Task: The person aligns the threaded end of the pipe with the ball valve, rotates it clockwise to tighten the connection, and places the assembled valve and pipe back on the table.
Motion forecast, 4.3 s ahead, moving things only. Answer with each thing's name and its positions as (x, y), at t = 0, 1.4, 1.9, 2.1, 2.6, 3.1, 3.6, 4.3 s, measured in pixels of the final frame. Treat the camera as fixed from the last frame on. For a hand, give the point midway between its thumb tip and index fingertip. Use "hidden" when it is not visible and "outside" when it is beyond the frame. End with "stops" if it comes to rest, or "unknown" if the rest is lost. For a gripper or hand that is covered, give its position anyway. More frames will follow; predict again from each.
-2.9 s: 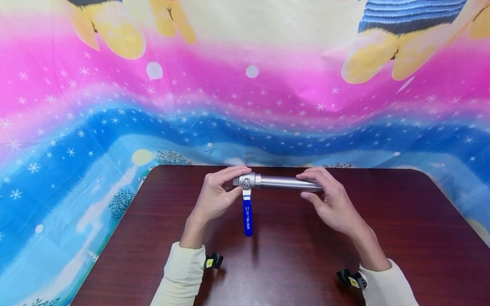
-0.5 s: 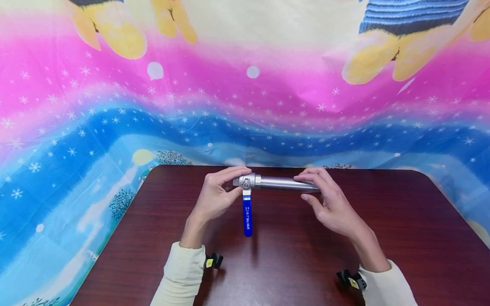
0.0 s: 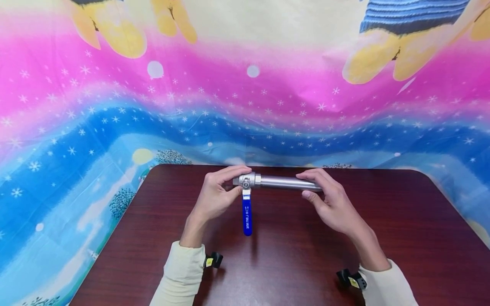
ball valve with blue handle: (247, 188) (247, 188) (248, 189) (247, 189) (245, 194) (245, 203) (246, 212) (248, 221)
silver metal pipe: (291, 184) (291, 183) (291, 185) (291, 185) (288, 189) (286, 200) (285, 207) (285, 216)
left hand: (249, 180) (250, 181) (250, 182) (250, 182) (247, 187) (249, 196) (250, 204) (250, 213)
right hand: (303, 185) (302, 185) (302, 185) (301, 186) (299, 191) (297, 202) (295, 210) (296, 217)

